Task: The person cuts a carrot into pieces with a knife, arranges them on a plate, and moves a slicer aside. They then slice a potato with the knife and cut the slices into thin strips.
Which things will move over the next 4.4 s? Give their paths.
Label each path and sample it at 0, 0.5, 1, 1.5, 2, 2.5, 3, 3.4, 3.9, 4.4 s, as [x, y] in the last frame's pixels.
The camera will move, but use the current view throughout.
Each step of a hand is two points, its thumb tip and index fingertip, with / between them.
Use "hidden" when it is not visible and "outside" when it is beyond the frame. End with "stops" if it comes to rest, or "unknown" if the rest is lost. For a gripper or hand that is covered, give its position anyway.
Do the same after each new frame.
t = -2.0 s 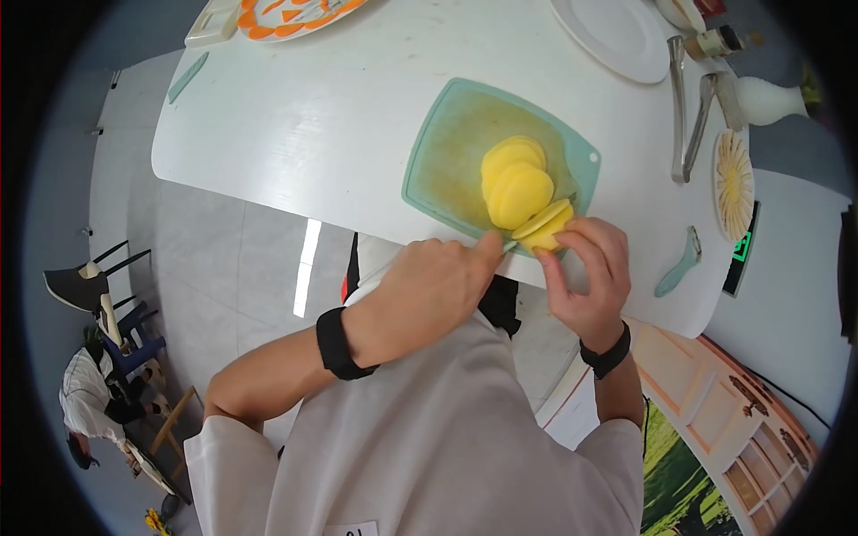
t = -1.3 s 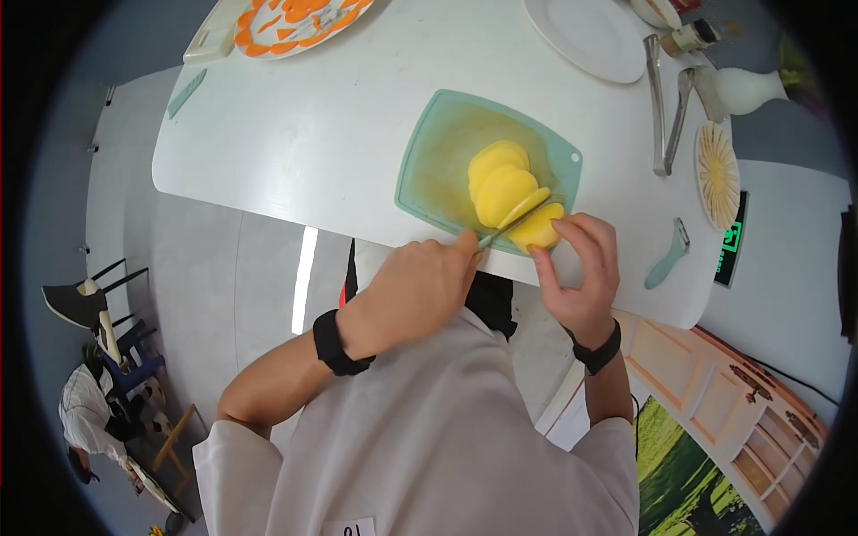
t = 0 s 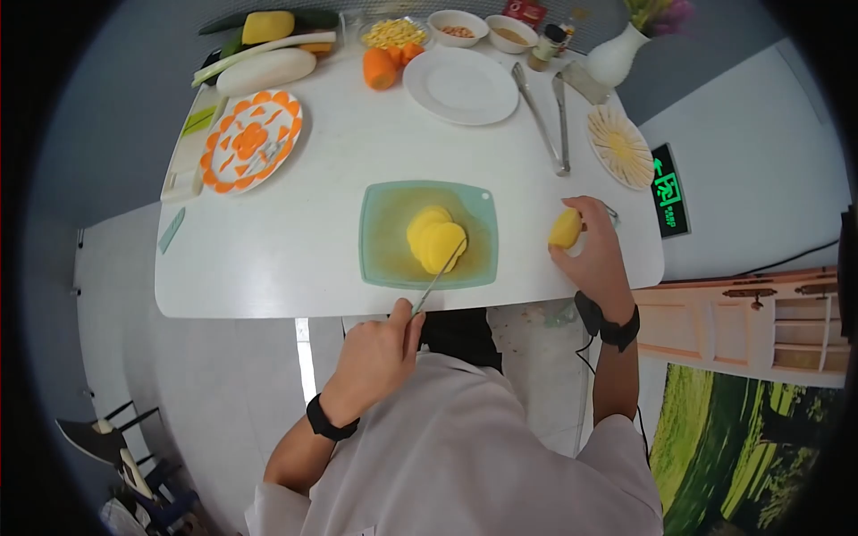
teal-handled knife: [425, 296] [416, 285] [294, 303] [309, 274] [332, 206] [327, 214] stops
peeled potato end piece: [566, 228] [546, 160] [325, 76] [349, 76] stops
stack of potato slices: [436, 240] [436, 240] [436, 240] [436, 240] [433, 242] [446, 244] [479, 252] [457, 246] [456, 245] [447, 228]
left hand: [420, 320]/[405, 323] [407, 308]/[394, 313] [299, 315]/[309, 329] [315, 291]/[322, 304] [323, 228]/[316, 224] [421, 276]/[410, 225] [422, 264]/[402, 244] [427, 255]/[416, 240] [438, 270]/[428, 245] [442, 235]/[421, 230]
right hand: [559, 246]/[567, 203] [538, 180]/[543, 133] [328, 90]/[322, 61] [411, 207]/[398, 151] [451, 260]/[435, 209] [448, 258]/[459, 226] [489, 268]/[472, 236] [472, 263]/[451, 216] [468, 260]/[454, 221] [457, 237]/[456, 193]

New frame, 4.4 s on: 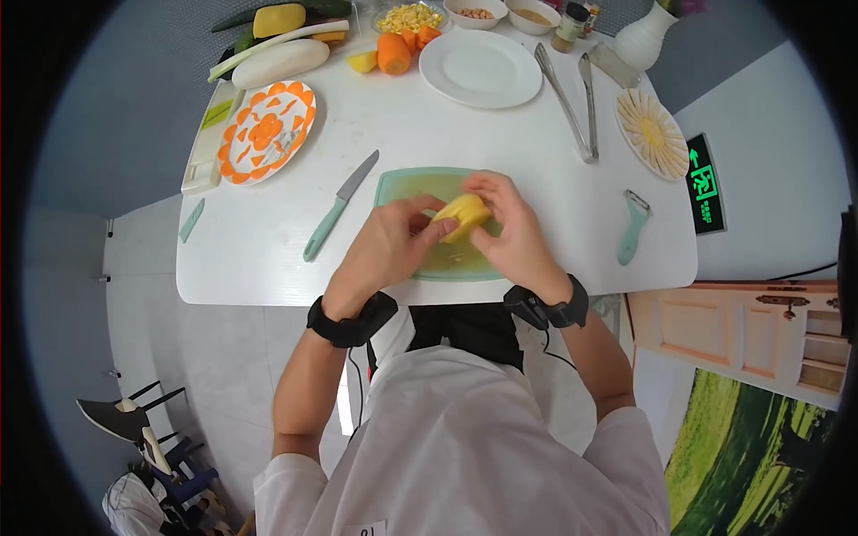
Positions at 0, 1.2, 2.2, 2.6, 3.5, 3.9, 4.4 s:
stack of potato slices: [461, 217] [455, 230] stops
left hand: [454, 225]/[435, 219] [427, 260]/[443, 205] [417, 225]/[422, 192] [421, 230]/[430, 203] [421, 219]/[418, 205] [419, 220]/[425, 202] [415, 220]/[426, 204]
right hand: [472, 227]/[470, 180] [470, 262]/[470, 207] [449, 254]/[442, 201] [447, 254]/[454, 203] [447, 252]/[443, 203] [456, 254]/[454, 201] [452, 254]/[453, 200]

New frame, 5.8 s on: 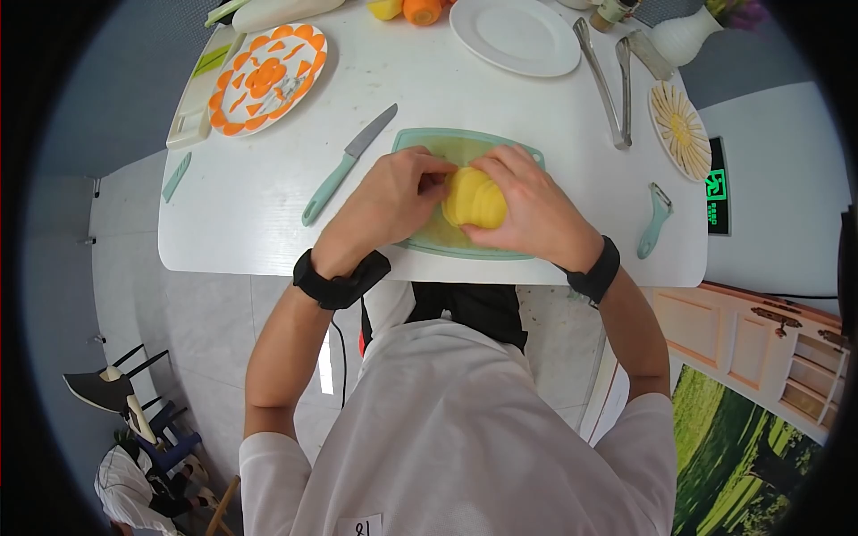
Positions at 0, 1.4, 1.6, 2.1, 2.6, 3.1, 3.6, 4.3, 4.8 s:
stack of potato slices: [473, 198] [480, 202] [480, 202] [485, 203] [487, 204] [489, 204] [496, 207] stops
left hand: [438, 189]/[450, 169] [446, 196]/[459, 175] [447, 199]/[460, 175] [463, 210]/[476, 179] [467, 200]/[477, 178] [474, 197]/[475, 175] [470, 201]/[472, 176] [470, 228]/[477, 177] [475, 233]/[476, 177]
right hand: [471, 225]/[477, 169] [487, 232]/[491, 173] [486, 230]/[491, 171] [498, 237]/[507, 179] [500, 235]/[506, 185] [501, 234]/[509, 182] [514, 237]/[524, 187] [504, 238]/[516, 183] [506, 242]/[522, 185]

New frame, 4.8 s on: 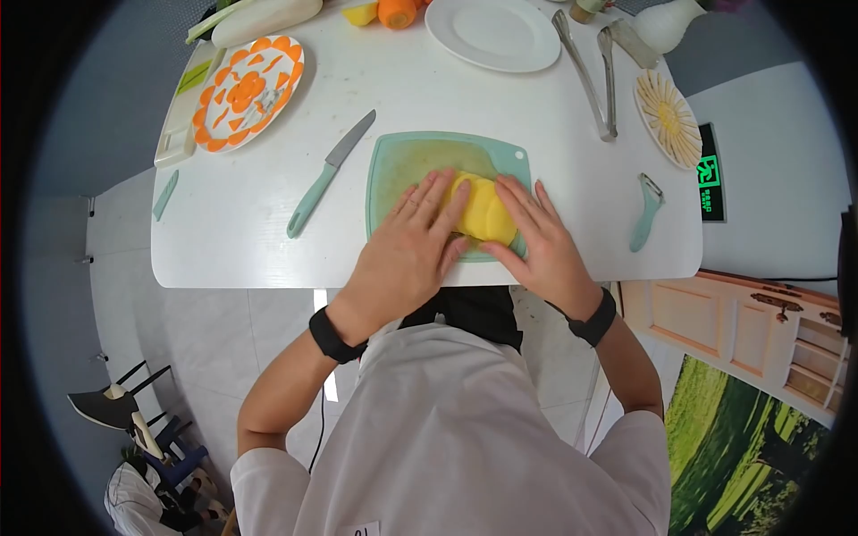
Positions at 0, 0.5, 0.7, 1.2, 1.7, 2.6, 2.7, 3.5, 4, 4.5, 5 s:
stack of potato slices: [480, 209] [474, 210] [477, 209] [440, 194] [425, 191] [433, 198] [435, 198] [438, 203] [443, 197] [444, 198] [435, 194]
left hand: [458, 236]/[455, 179] [445, 210]/[426, 175] [448, 212]/[434, 167] [406, 198]/[402, 159] [388, 195]/[401, 163] [383, 177]/[386, 149] [387, 185]/[395, 151] [409, 221]/[431, 173] [411, 218]/[431, 173] [412, 220]/[431, 175] [402, 214]/[422, 166]
right hand: [491, 243]/[503, 184] [501, 221]/[499, 186] [498, 221]/[499, 187] [464, 204]/[455, 168] [430, 221]/[433, 151] [463, 239]/[473, 180] [463, 238]/[472, 182] [444, 229]/[445, 167] [449, 227]/[451, 168] [452, 228]/[464, 173] [446, 224]/[460, 169]

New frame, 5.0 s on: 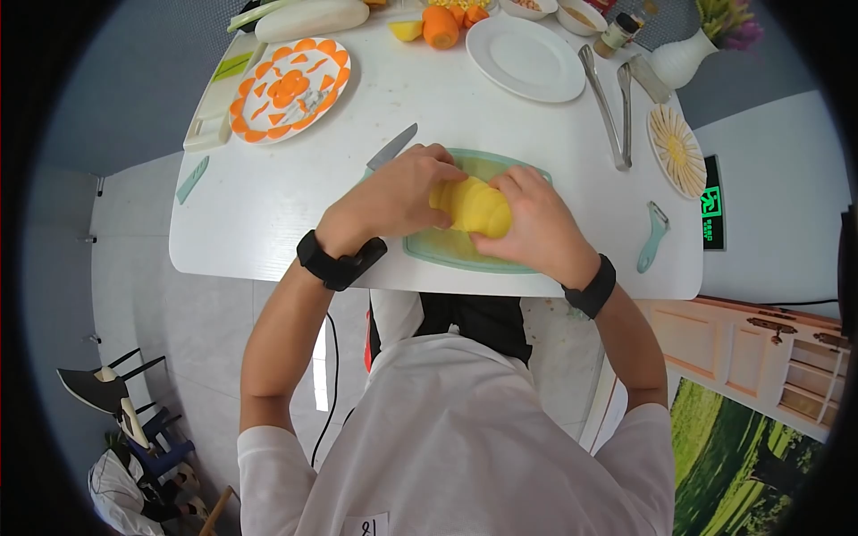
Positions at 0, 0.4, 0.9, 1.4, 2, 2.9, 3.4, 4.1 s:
stack of potato slices: [472, 206] [473, 208] [489, 214] [483, 211] [484, 214] [460, 202] [471, 207] [492, 222]
left hand: [440, 223]/[461, 180] [442, 227]/[470, 180] [458, 234]/[484, 183] [457, 227]/[469, 171] [419, 213]/[418, 168] [432, 225]/[436, 182] [431, 225]/[443, 186] [346, 205]/[350, 183]
right hand: [479, 235]/[495, 186] [480, 240]/[496, 186] [502, 251]/[516, 198] [515, 239]/[533, 192] [549, 236]/[560, 211] [452, 224]/[467, 183] [467, 236]/[488, 173] [548, 185]/[546, 170]

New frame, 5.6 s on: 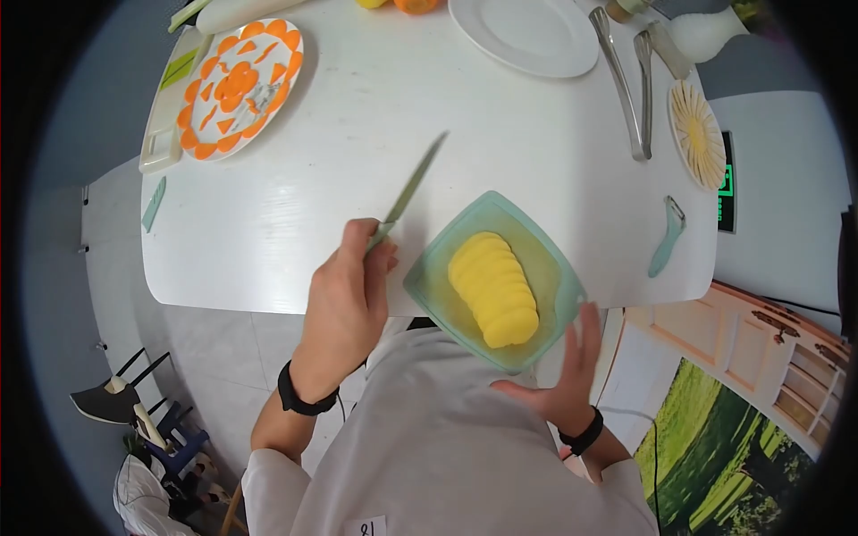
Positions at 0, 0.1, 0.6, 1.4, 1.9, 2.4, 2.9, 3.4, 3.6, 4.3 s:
teal-handled knife: [387, 224] [392, 221] [412, 252] [428, 241] [421, 245] [414, 250] [411, 250] [419, 242] [413, 244] [414, 249]
teal cutting board: [495, 280] [494, 282] [492, 251] stops
left hand: [376, 249]/[378, 233] [379, 244]/[381, 229] [394, 264]/[384, 268] [411, 270]/[394, 279] [401, 274]/[387, 283] [396, 278]/[380, 287] [394, 277]/[378, 286] [401, 271]/[388, 278] [395, 271]/[383, 279] [394, 279]/[379, 287]
right hand: [499, 374]/[564, 315] [498, 375]/[554, 320] [495, 322]/[507, 271] [459, 278]/[461, 229] stops

